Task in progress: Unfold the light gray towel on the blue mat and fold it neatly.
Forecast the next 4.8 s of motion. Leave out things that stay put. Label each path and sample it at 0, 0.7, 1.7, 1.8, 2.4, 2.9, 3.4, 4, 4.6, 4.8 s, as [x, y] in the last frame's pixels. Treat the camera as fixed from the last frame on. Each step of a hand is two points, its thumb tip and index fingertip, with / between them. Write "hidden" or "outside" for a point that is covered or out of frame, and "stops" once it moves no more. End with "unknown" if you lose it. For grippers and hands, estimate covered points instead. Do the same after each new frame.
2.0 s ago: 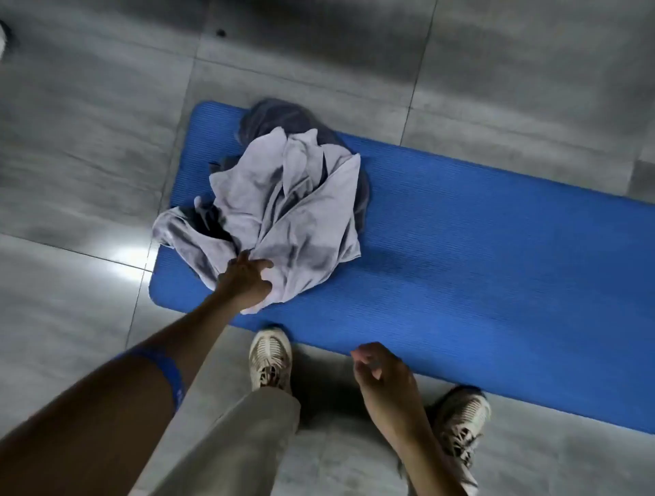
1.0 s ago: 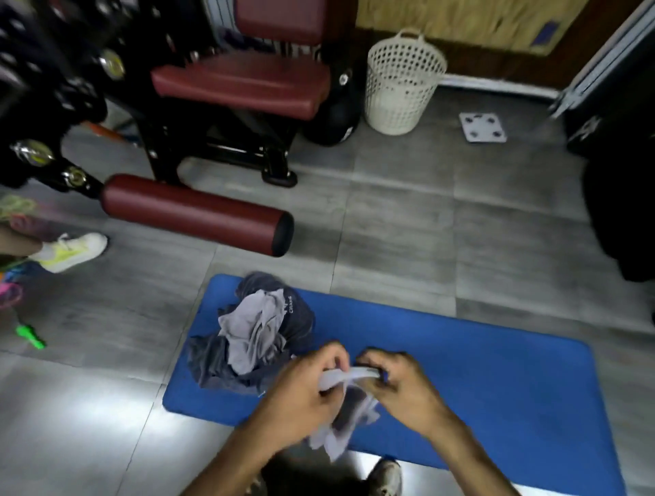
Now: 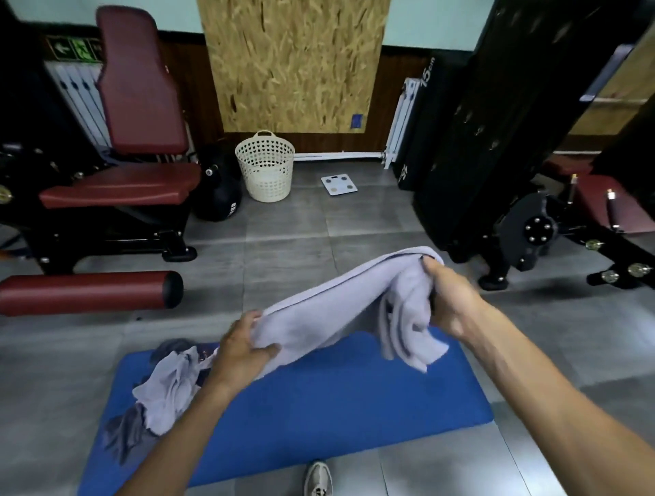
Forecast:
light gray towel: [353, 300] [479, 420] [543, 317] [529, 315] [546, 357] [480, 322] [432, 346] [414, 390] [374, 300] [363, 327]
left hand: [284, 348]/[268, 321] [482, 344]/[478, 358] [527, 299]/[548, 294] [523, 294]/[538, 291] [510, 320]/[505, 303] [494, 220]/[480, 252] [380, 325]/[361, 338] [302, 357]/[298, 357] [295, 322]/[300, 319] [297, 357]/[299, 355]
right hand: [419, 259]/[401, 277] [498, 432]/[479, 371] [550, 377]/[528, 332] [521, 361]/[531, 339] [527, 298]/[514, 301] [527, 333]/[512, 328] [523, 376]/[537, 374] [504, 344]/[517, 344] [454, 304]/[458, 305] [436, 337]/[438, 337]

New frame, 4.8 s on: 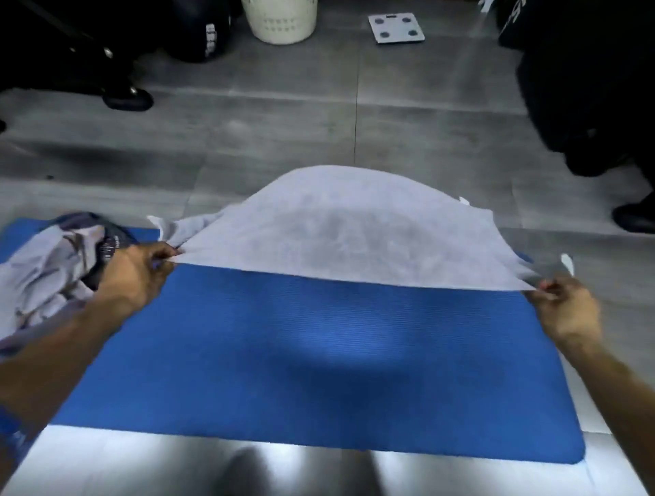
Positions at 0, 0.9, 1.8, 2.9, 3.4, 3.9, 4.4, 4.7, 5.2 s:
light gray towel: [343, 230] [345, 350] [336, 349] [342, 354] [347, 349] [301, 376] [294, 377] [297, 377] [300, 379]
left hand: [169, 266]/[175, 263] [230, 405]/[225, 408] [361, 430]/[369, 398] [397, 459]/[406, 443] [240, 377]/[233, 366] [194, 393]/[177, 393] [157, 415]/[159, 412] [194, 415]/[183, 398] [183, 410]/[182, 407]
right hand: [532, 293]/[538, 292] [468, 420]/[464, 420] [500, 406]/[510, 396] [469, 406]/[472, 376] [338, 347]/[332, 338] [233, 281]/[233, 264] [210, 288]/[197, 282] [212, 300]/[213, 297] [217, 293]/[216, 285]

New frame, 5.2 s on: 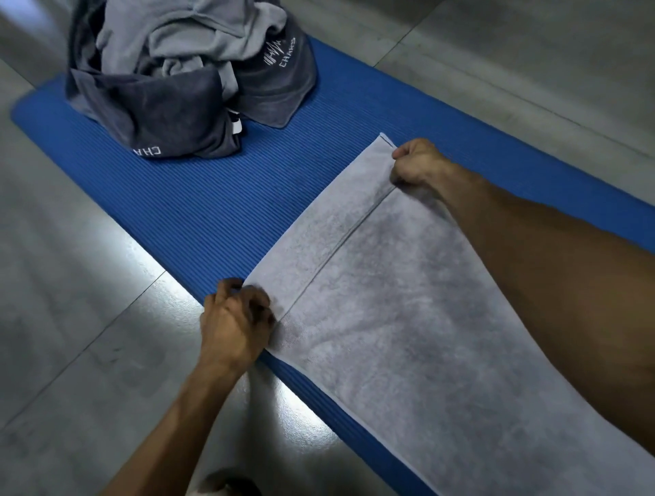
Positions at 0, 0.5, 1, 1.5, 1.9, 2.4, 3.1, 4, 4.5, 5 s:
light gray towel: [481, 399] [543, 382] [580, 403] [608, 405] [582, 405] [570, 408] [574, 402] [571, 416] [629, 413] [451, 366]
left hand: [271, 313]/[272, 307] [286, 336]/[280, 306] [492, 474]/[490, 436] outside outside outside outside outside [356, 389]/[350, 367] [285, 332]/[274, 298]
right hand: [396, 177]/[397, 168] [392, 310]/[384, 274] outside outside outside outside outside outside [509, 349]/[503, 328] [386, 185]/[390, 164]

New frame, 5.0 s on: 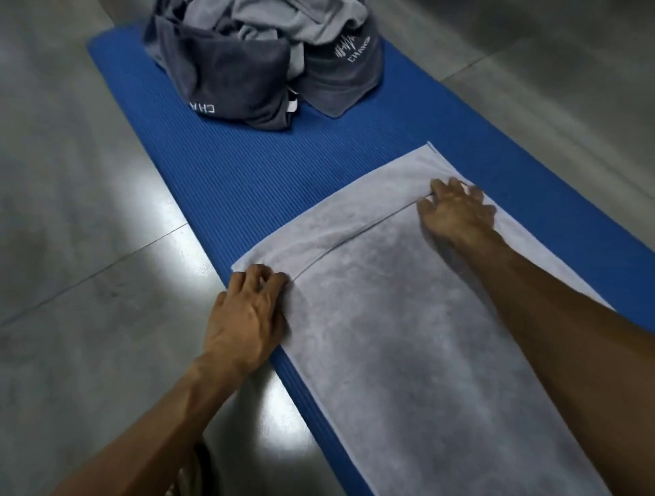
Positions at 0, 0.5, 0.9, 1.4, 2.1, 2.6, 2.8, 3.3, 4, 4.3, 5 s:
light gray towel: [445, 399] [464, 393] [491, 452] outside outside outside outside outside outside outside outside
left hand: [285, 315]/[284, 279] [282, 261]/[274, 236] [368, 383]/[385, 365] outside outside [401, 470]/[397, 474] [365, 414]/[367, 413] outside outside outside outside
right hand: [424, 198]/[433, 180] [447, 199]/[454, 174] [445, 199]/[455, 208] [653, 407]/outside outside [520, 314]/[527, 321] [494, 272]/[496, 294] outside outside outside outside

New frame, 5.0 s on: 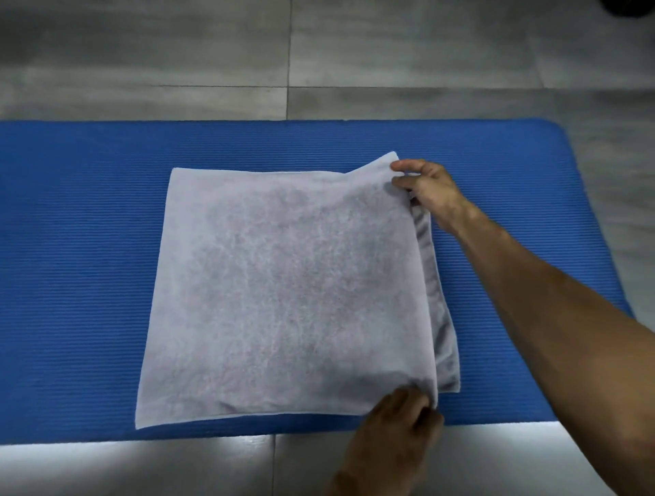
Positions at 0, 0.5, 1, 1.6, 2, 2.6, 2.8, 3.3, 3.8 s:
light gray towel: [297, 291] [311, 287] [308, 287] [312, 276] [307, 285] [303, 297] [300, 299] [301, 344] [299, 290]
left hand: [428, 425]/[431, 429] [467, 442]/[477, 433] [322, 293]/[327, 272] [268, 239]/[259, 213] [209, 369]/[204, 344] [192, 391]/[170, 380] [171, 401]/[174, 396] [139, 478]/[143, 471] [212, 346]/[211, 335]
right hand: [392, 180]/[389, 167] [418, 189]/[415, 171] [350, 249]/[349, 231] [335, 255]/[347, 228] [330, 256]/[347, 227] [430, 368]/[450, 353] [433, 361]/[436, 362] [463, 440]/[457, 432] [422, 304]/[415, 296]

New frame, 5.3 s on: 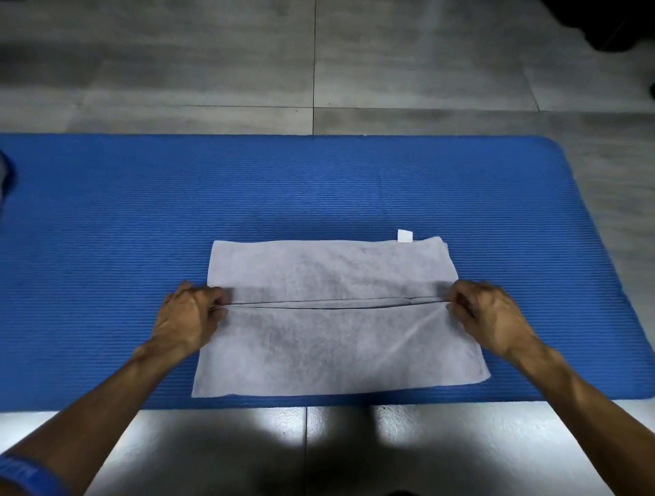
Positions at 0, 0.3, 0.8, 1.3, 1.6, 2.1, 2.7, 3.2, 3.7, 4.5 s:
light gray towel: [338, 317] [337, 317] [337, 300] [335, 288] [334, 287] [337, 291] [396, 284] [401, 283] [401, 287] [404, 327]
left hand: [222, 311]/[220, 306] [212, 314]/[221, 308] [201, 266]/[205, 263] [217, 249]/[214, 233] [228, 324]/[214, 304] [231, 321]/[225, 316] [376, 344]/[380, 311] [360, 347]/[380, 319] [365, 295]/[366, 263] [318, 236]/[334, 248]
right hand: [453, 308]/[455, 305] [449, 320]/[441, 306] [453, 257]/[456, 248] [436, 230]/[441, 216] [417, 304]/[420, 283] [427, 313]/[432, 298] [432, 264]/[430, 232] [415, 295]/[410, 268] [442, 291]/[459, 272] [506, 264]/[489, 280]

